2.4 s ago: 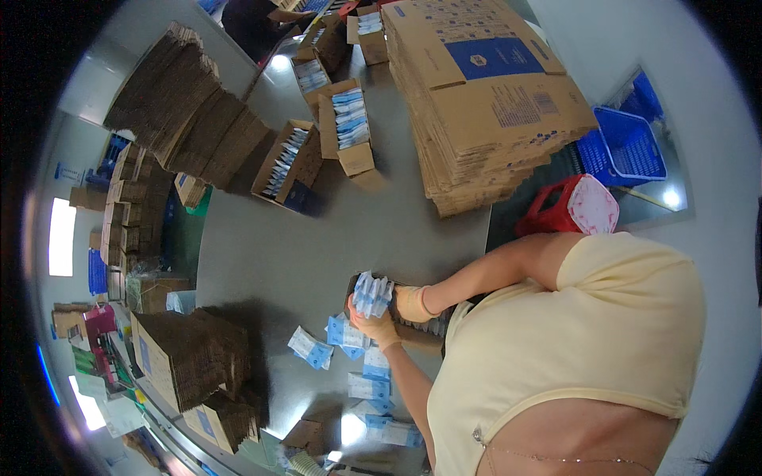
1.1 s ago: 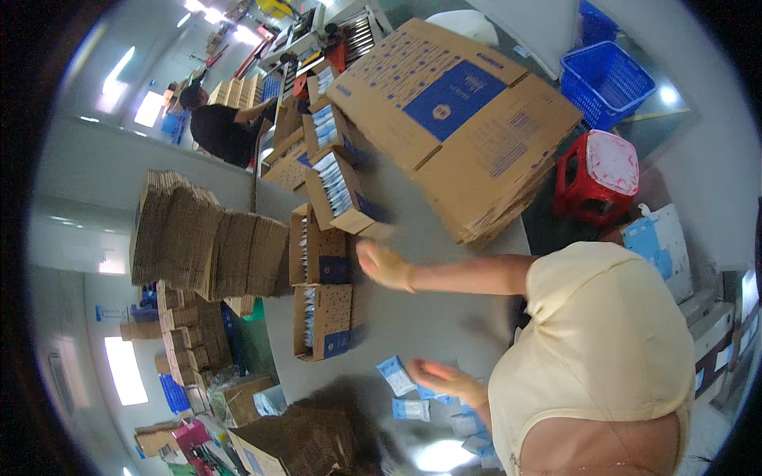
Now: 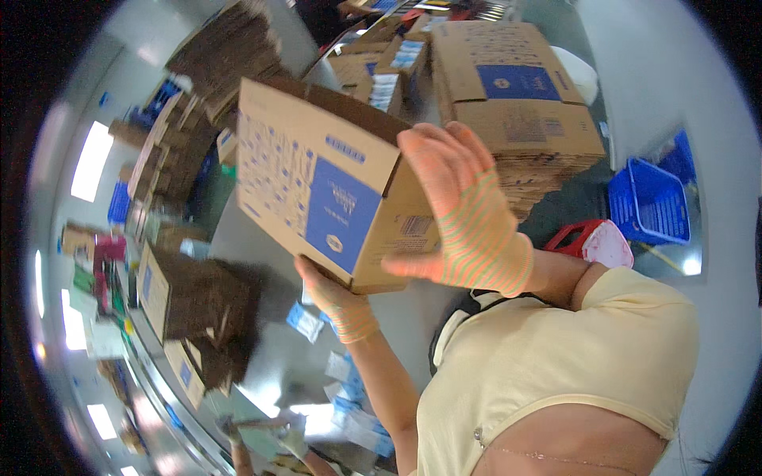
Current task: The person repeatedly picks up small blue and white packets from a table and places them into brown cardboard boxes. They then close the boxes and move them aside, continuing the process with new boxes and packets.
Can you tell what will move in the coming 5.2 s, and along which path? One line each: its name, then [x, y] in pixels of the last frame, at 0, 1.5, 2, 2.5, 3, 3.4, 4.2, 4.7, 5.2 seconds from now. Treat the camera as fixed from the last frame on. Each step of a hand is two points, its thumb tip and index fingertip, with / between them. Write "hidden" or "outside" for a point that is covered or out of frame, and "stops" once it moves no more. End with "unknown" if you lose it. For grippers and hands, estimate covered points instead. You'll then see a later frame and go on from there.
brown cardboard box with blue label: [339, 190] [401, 292] [394, 293] [402, 286] [402, 283] [407, 273] [404, 267] [415, 252] [415, 251]
bunch of blue and white packets: hidden hidden hidden hidden [370, 445] [372, 380] [386, 367] [374, 345] [379, 317]
left hand: [297, 255]/[312, 228] [378, 314]/[382, 316] [396, 308]/[372, 317] [423, 387]/[412, 383] [376, 446]/[371, 447] [375, 367]/[371, 378] [383, 370]/[376, 372] [383, 350]/[363, 356] [386, 334]/[365, 319]
right hand: [396, 249]/[404, 138] [455, 311]/[455, 307] [453, 313]/[454, 310] [458, 303]/[456, 297] [457, 301]/[453, 295] [458, 299]/[456, 291] [451, 301]/[453, 293] [456, 292]/[458, 284] [457, 288]/[459, 284]

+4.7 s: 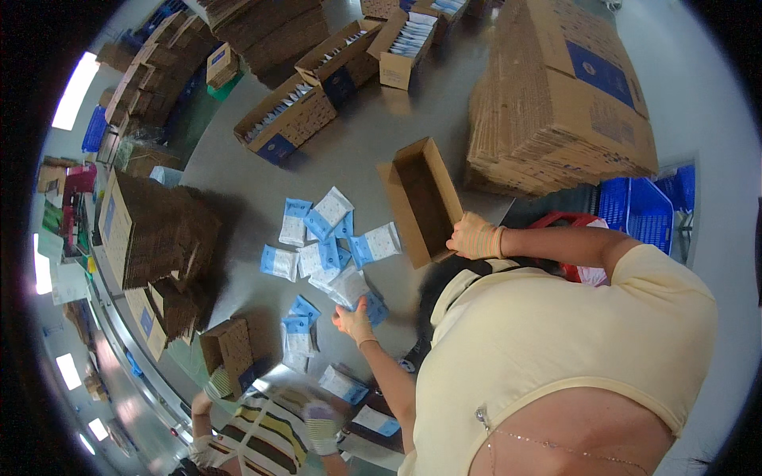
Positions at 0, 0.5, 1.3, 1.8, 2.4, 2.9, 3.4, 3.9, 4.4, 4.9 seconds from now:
brown cardboard box with blue label: [423, 202] [422, 201] [382, 239] [372, 230] [377, 243] [411, 207] [403, 212] [409, 212] [404, 214] [397, 211]
bunch of blue and white packets: [355, 294] [368, 264] [363, 273] [398, 235] [408, 259] [420, 238] stops
bunch of blue and white packets: hidden hidden hidden hidden hidden [280, 260] [277, 271] [333, 218] [323, 256] [335, 273]
left hand: [363, 300]/[341, 304] [372, 285]/[352, 265] [374, 287]/[351, 277] [412, 253]/[382, 233] [389, 223]/[384, 219] [326, 283]/[319, 274] [271, 267]/[263, 269] [339, 222]/[325, 200] [319, 243]/[308, 247] [336, 280]/[312, 267]
right hand: [457, 254]/[460, 246] [458, 249]/[460, 246] [445, 263]/[445, 260] [433, 268]/[431, 266] [433, 268]/[431, 266] [451, 251]/[450, 250] [447, 253]/[448, 251] [451, 257]/[451, 253] [447, 259]/[446, 257] [440, 257]/[441, 254]

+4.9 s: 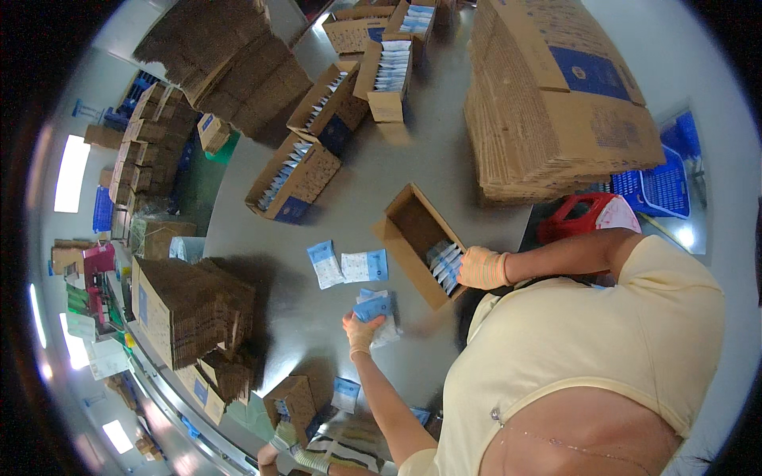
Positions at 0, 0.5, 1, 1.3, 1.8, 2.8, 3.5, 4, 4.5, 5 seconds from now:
brown cardboard box with blue label: [423, 245] [423, 252] [415, 264] [415, 265] [444, 254] [429, 286] [431, 297] [426, 245] [433, 71] [433, 71]
bunch of blue and white packets: [375, 312] [408, 302] [420, 252] [424, 258] [459, 273] hidden hidden hidden hidden hidden
bunch of blue and white packets: hidden hidden hidden hidden [398, 412] [372, 310] [405, 265] [418, 219] hidden hidden
left hand: [377, 318]/[352, 310] [417, 317]/[390, 305] [429, 266]/[403, 247] [437, 281]/[399, 259] [394, 429]/[384, 432] [398, 304]/[364, 303] [425, 271]/[398, 261] [428, 276]/[397, 272] [416, 261]/[406, 253] [559, 95]/[504, 61]
right hand: [473, 280]/[473, 276] [477, 282]/[477, 278] [472, 285]/[470, 284] [482, 293]/[480, 288] [442, 262]/[445, 255] [439, 294]/[441, 288] [433, 308]/[432, 304] [461, 260]/[470, 269] [428, 154]/[434, 140] [622, 118]/[643, 117]

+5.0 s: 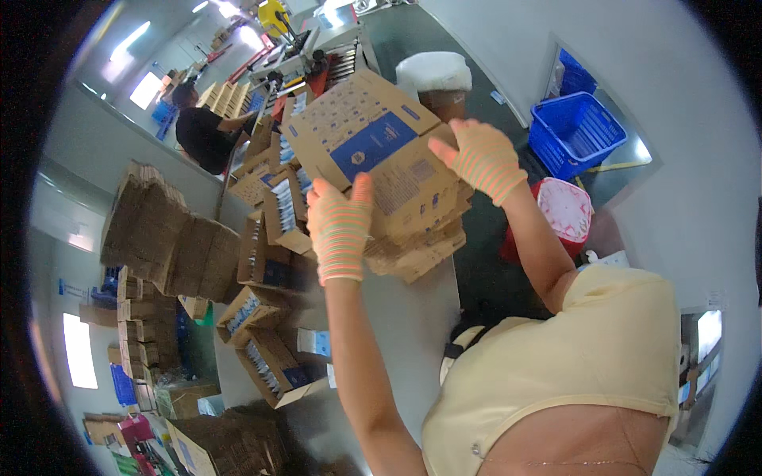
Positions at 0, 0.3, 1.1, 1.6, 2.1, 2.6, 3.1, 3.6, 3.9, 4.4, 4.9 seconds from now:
brown cardboard box with blue label: [375, 149] [331, 175] [362, 393] [394, 387] [363, 380] [389, 346] [387, 327] [381, 321] [389, 313] [384, 320] [380, 339]
bunch of blue and white packets: hidden hidden hidden hidden hidden [313, 345] [313, 345] [311, 351] [338, 368] [377, 391] [442, 421]
left hand: [362, 184]/[313, 188] [322, 236]/[272, 245] [408, 410]/[413, 388] [399, 410]/[391, 415] [378, 396]/[372, 392] [389, 360]/[387, 366] [403, 333]/[389, 344] [321, 345]/[316, 365] [342, 367]/[339, 377] [393, 392]/[375, 397] [456, 414]/[447, 425]
right hand: [435, 146]/[458, 123] [402, 197]/[418, 132] [420, 421]/[398, 403] [427, 368]/[415, 372] [431, 345]/[390, 337] [447, 345]/[446, 340] [441, 335]/[441, 332] [431, 334]/[432, 331] [436, 330]/[438, 328] [436, 335]/[436, 329] [434, 344]/[432, 336]

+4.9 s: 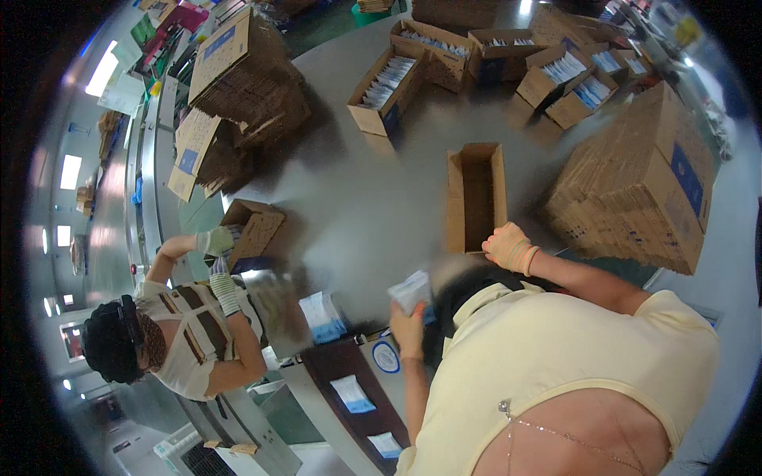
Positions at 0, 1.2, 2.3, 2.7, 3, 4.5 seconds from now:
brown cardboard box with blue label: [476, 199] [459, 194] [448, 191] [413, 224] [400, 230] [391, 230]
bunch of blue and white packets: [412, 294] [404, 340] [320, 316] [391, 264] [349, 254] [423, 265]
left hand: [417, 304]/[396, 298] [418, 344]/[401, 344] [323, 312]/[304, 309] [382, 274]/[368, 253] [360, 265]/[329, 254] [410, 229]/[411, 225]
right hand: [489, 256]/[494, 251] [475, 250]/[481, 243] [463, 249]/[470, 242] [458, 268]/[457, 266] [446, 273]/[446, 271] [439, 274]/[440, 273]

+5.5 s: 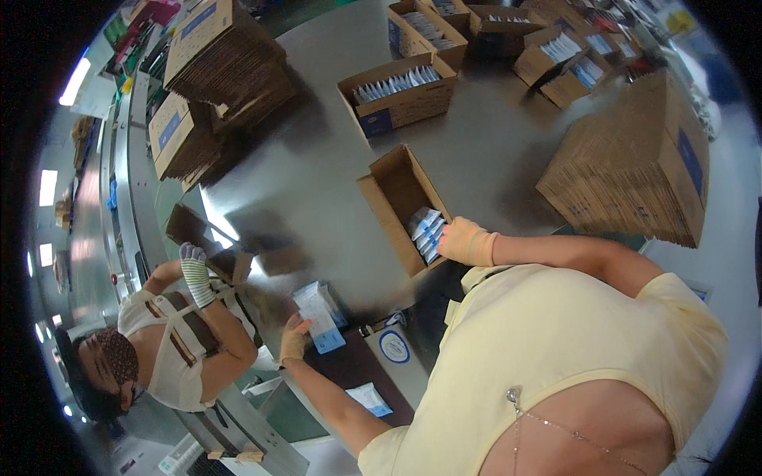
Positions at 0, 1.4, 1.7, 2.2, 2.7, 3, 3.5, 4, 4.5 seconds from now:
brown cardboard box with blue label: [406, 209] [399, 203] [400, 199] [416, 196] [417, 196] [414, 199] [410, 197] [409, 243] [411, 223]
bunch of blue and white packets: [319, 317] [415, 202] [420, 213] [422, 203] [422, 203] [422, 203] [422, 203] hidden hidden
bunch of blue and white packets: hidden hidden hidden [392, 425] [310, 330] [328, 290] [354, 236] [404, 176] [402, 201]
left hand: [308, 315]/[304, 308] [403, 177]/[397, 167] [423, 187]/[416, 193] [371, 417]/[358, 417] [309, 332]/[307, 331] [335, 294]/[315, 286] [371, 235]/[348, 222] [418, 189]/[392, 165] [397, 221]/[368, 197]
right hand: [457, 251]/[456, 250] [442, 254]/[441, 252] [448, 242]/[445, 242] [454, 242]/[452, 238] [454, 243]/[451, 241] [453, 246]/[448, 245] [444, 240]/[439, 233] [419, 246]/[418, 241] [417, 249]/[412, 235]

